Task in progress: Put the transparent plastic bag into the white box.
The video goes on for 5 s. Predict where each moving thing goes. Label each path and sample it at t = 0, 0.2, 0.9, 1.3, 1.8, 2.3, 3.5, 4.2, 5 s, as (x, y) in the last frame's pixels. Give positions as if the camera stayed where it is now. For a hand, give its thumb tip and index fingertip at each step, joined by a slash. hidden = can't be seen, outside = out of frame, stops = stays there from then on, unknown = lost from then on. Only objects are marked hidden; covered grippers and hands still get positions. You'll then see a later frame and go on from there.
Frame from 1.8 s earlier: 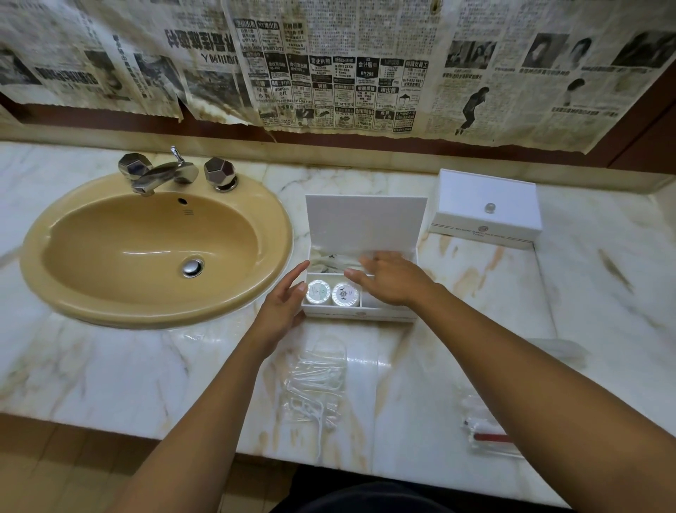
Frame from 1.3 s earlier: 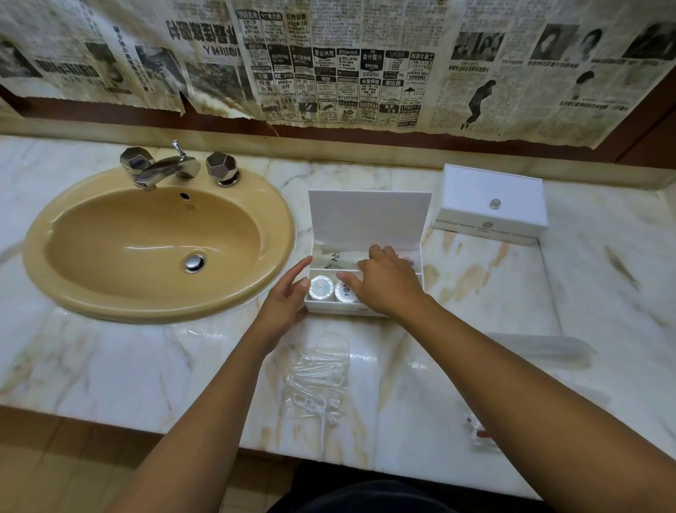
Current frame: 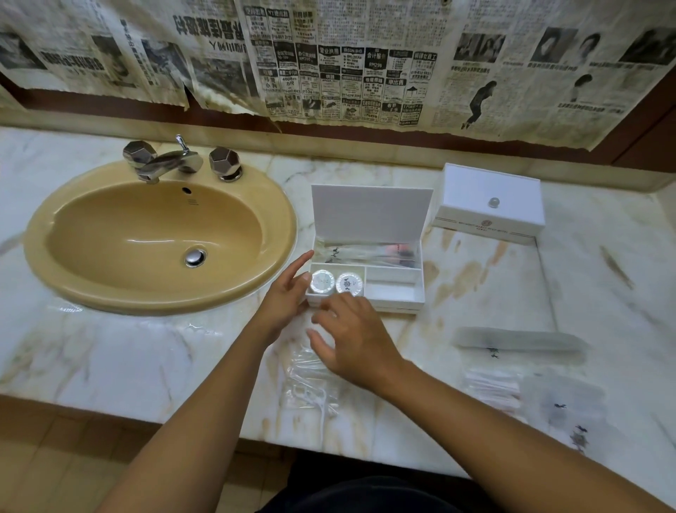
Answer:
clear floss pick bag: (321, 421) (321, 421) (321, 421) (321, 421) (321, 421) (344, 387) (379, 283) (385, 287) (390, 291)
right hand: (313, 325)/(318, 319) (304, 370)/(312, 345) (321, 379)/(319, 343) (322, 351)/(329, 325) (337, 365)/(325, 354) (347, 365)/(325, 363) (403, 285)/(393, 285) (353, 282)/(356, 282) (342, 335)/(341, 336)

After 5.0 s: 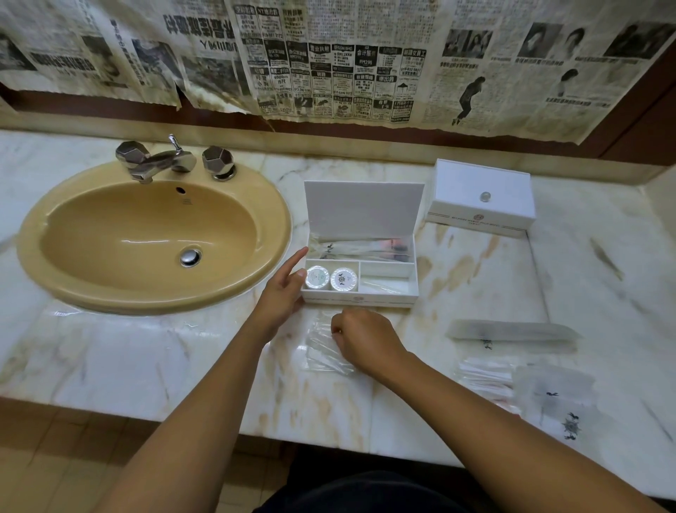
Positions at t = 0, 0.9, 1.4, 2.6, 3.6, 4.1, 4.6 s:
clear floss pick bag: hidden (320, 330) (341, 277) hidden hidden hidden hidden
clear floss pick bag: hidden hidden hidden hidden (314, 347) (366, 283) (373, 280)
right hand: (338, 329)/(336, 331) (339, 328)/(336, 333) (359, 270)/(352, 273) (336, 296)/(334, 294) (331, 342)/(329, 346) (379, 266)/(379, 268) (398, 279)/(388, 277)

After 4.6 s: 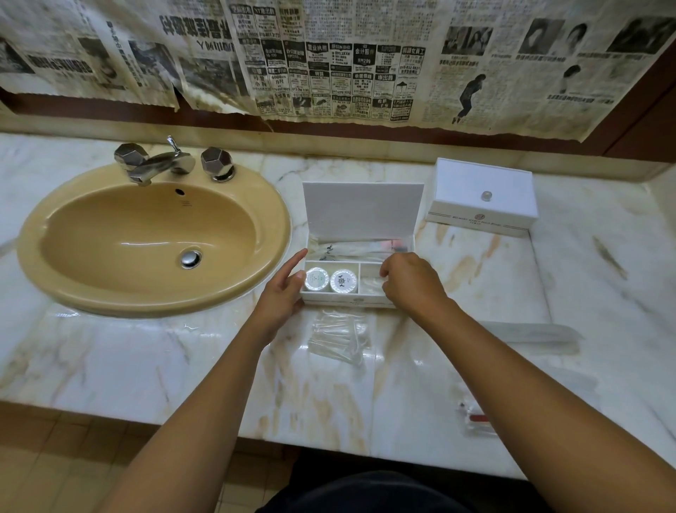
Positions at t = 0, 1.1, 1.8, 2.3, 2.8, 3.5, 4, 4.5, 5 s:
clear floss pick bag: hidden hidden (338, 311) (368, 275) (366, 280) hidden hidden hidden hidden
clear floss pick bag: hidden hidden hidden hidden hidden hidden hidden (323, 331) (375, 275)
right hand: (398, 280)/(388, 278) (343, 320)/(343, 307) (354, 305)/(343, 297) (384, 264)/(374, 268) (378, 277)/(377, 292) (334, 300)/(330, 294) (341, 346)/(335, 341) (333, 327)/(334, 326) (397, 267)/(392, 271)

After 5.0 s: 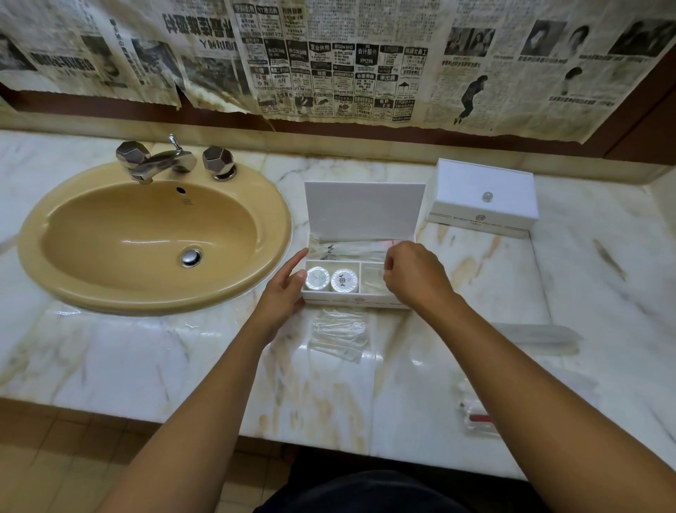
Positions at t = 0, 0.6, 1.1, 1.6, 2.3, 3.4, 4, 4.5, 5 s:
clear floss pick bag: hidden hidden hidden hidden (322, 348) (369, 279) hidden hidden hidden
right hand: (398, 267)/(393, 271) (367, 285)/(386, 302) (334, 305)/(331, 300) (351, 335)/(340, 332) (341, 344)/(338, 348) (380, 276)/(383, 284) (338, 289)/(337, 284) (356, 334)/(344, 333) (356, 326)/(346, 328)

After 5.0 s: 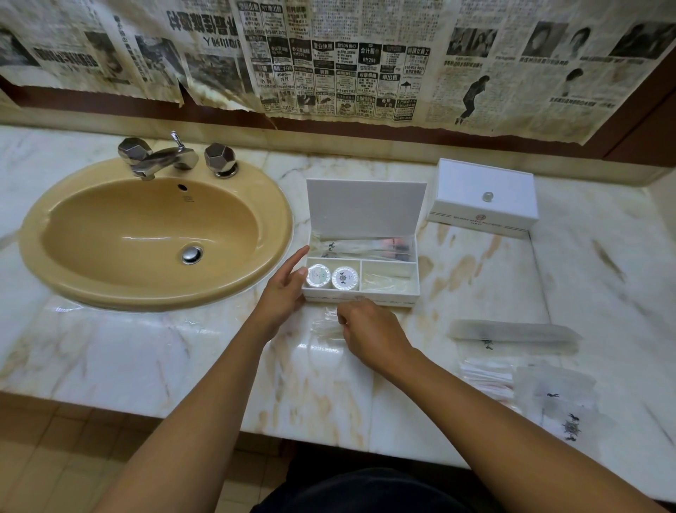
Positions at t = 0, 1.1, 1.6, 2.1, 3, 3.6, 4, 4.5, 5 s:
clear floss pick bag: (333, 323) (375, 278) hidden hidden hidden hidden hidden hidden hidden
clear floss pick bag: hidden hidden hidden hidden (328, 316) (336, 304) (348, 284) (370, 275) hidden
right hand: (356, 323)/(347, 325) (399, 284)/(388, 289) (355, 284)/(368, 290) (350, 338)/(343, 332) (336, 310)/(336, 312) (347, 307)/(344, 306) (357, 281)/(348, 276) (395, 283)/(386, 290) (368, 273)/(378, 297)

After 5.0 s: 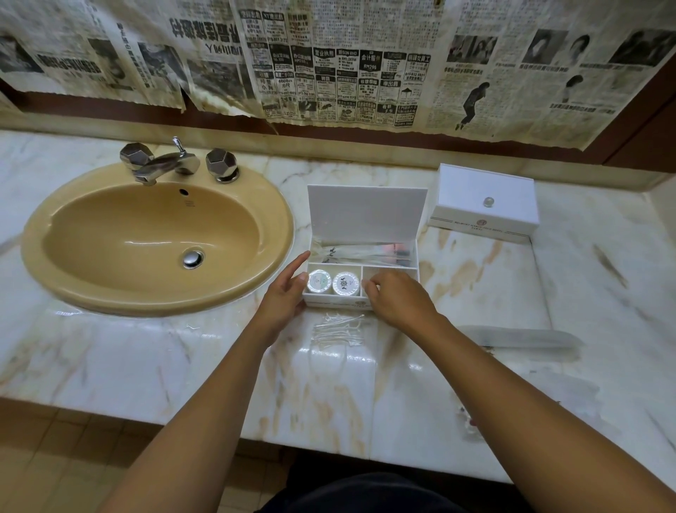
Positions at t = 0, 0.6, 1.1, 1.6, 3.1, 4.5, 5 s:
clear floss pick bag: hidden hidden (333, 321) (332, 291) hidden (387, 286) hidden
clear floss pick bag: hidden hidden hidden hidden hidden (322, 338) (333, 291)
right hand: (369, 279)/(379, 303) (340, 324)/(329, 318) (354, 328)/(343, 327) (340, 295)/(337, 288) (343, 286)/(369, 306) (329, 341)/(339, 337) (346, 290)/(347, 300)

